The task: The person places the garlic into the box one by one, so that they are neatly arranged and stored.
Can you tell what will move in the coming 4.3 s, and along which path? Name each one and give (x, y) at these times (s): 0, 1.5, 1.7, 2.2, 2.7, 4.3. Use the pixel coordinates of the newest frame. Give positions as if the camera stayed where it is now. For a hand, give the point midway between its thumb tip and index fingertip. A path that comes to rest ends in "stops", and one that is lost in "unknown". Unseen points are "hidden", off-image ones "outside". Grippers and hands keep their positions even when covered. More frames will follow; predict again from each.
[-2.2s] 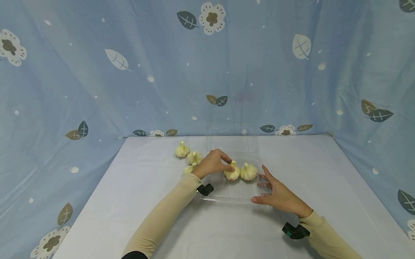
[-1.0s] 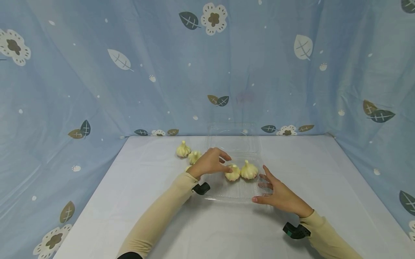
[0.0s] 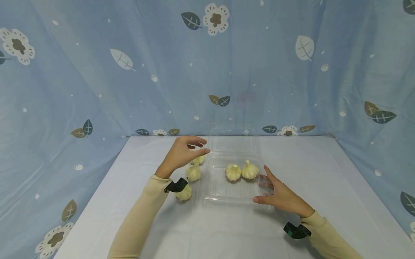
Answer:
left hand: (207, 148) (175, 153) (173, 157) (173, 167) (179, 176) (182, 187)

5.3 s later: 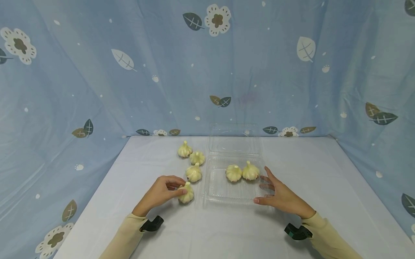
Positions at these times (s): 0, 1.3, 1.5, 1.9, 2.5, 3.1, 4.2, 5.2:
garlic bulb: (186, 193) (180, 180) (180, 178) (182, 172) (190, 163) (194, 159) (208, 154) (217, 160)
left hand: (185, 190) (177, 177) (177, 174) (180, 167) (186, 159) (191, 156) (205, 151) (215, 157)

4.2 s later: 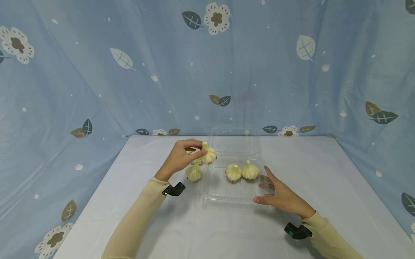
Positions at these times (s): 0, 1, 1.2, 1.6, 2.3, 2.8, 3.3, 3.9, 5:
garlic bulb: (207, 154) (216, 160) (217, 161) (218, 163) (218, 166) (218, 168) (218, 169) stops
left hand: (205, 151) (214, 156) (215, 158) (216, 161) (217, 164) (216, 165) (217, 166) (218, 169) (217, 161)

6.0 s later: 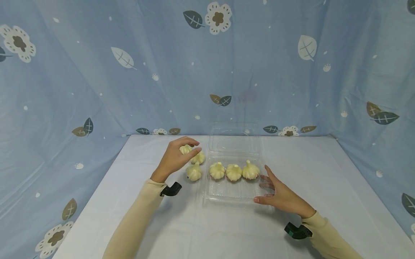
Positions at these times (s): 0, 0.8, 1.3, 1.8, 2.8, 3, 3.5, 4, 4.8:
left hand: (199, 148) (188, 150) (188, 158) (191, 164) (195, 168) (194, 168) (194, 168) (192, 166) (189, 162)

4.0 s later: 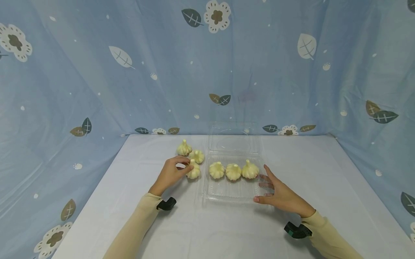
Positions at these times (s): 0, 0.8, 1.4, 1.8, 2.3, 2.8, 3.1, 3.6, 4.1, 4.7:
garlic bulb: (193, 170) (191, 166) (191, 163) (193, 162) (198, 161) (207, 161) (211, 161) (220, 162) (230, 163) (244, 168)
left hand: (191, 166) (189, 162) (188, 159) (190, 158) (195, 156) (203, 156) (208, 157) (217, 158) (227, 159) (241, 163)

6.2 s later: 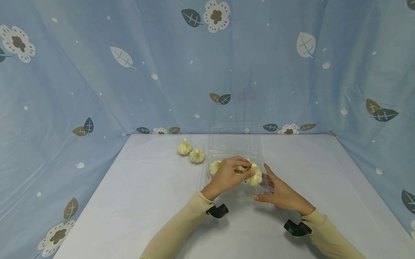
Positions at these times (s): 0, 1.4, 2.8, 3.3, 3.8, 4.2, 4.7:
garlic bulb: (254, 176) (254, 185) stops
left hand: (254, 172) (256, 182) (256, 184) (255, 181) (246, 167) (236, 155) (217, 142)

